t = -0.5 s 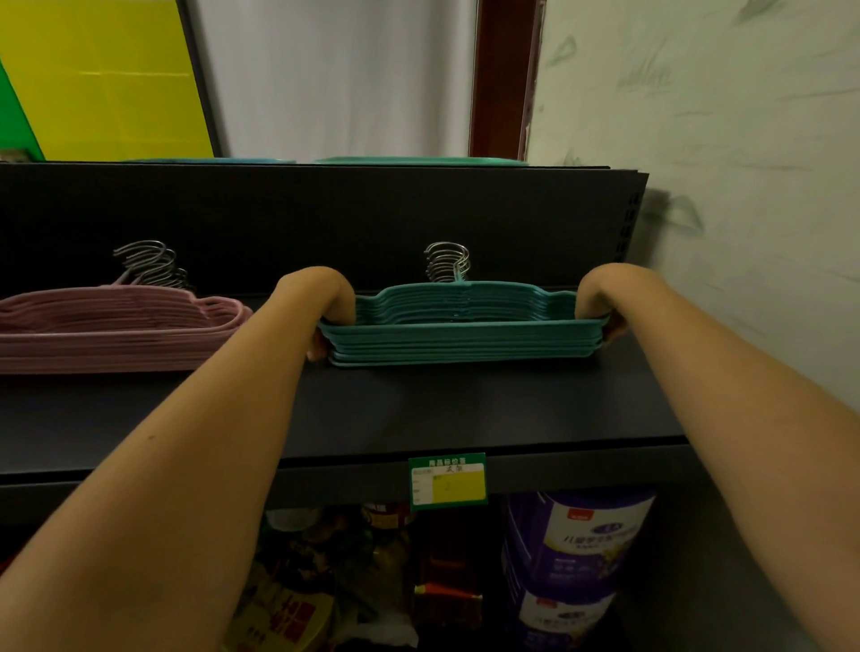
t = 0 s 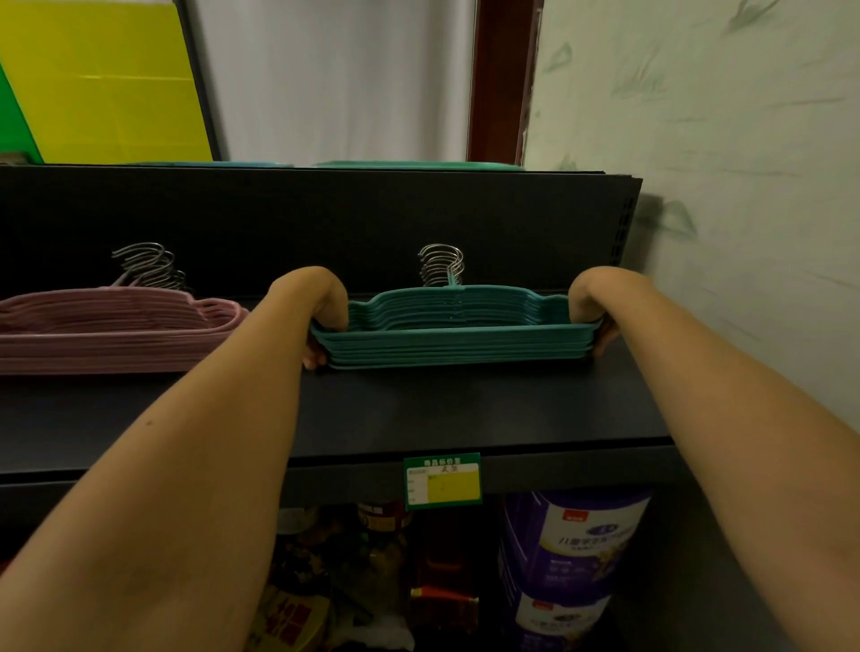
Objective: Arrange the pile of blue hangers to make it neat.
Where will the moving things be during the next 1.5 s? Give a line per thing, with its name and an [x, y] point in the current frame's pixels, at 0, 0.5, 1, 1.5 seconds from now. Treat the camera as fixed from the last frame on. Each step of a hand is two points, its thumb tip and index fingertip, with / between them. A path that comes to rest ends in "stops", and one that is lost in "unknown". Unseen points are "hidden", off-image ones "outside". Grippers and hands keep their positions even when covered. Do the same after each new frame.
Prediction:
left hand: [332, 341]/[318, 351] [330, 337]/[311, 340] [353, 327]/[357, 320] [356, 329]/[364, 309]
right hand: [589, 326]/[591, 331] [577, 326]/[577, 312] [559, 318]/[553, 314] [561, 316]/[555, 318]

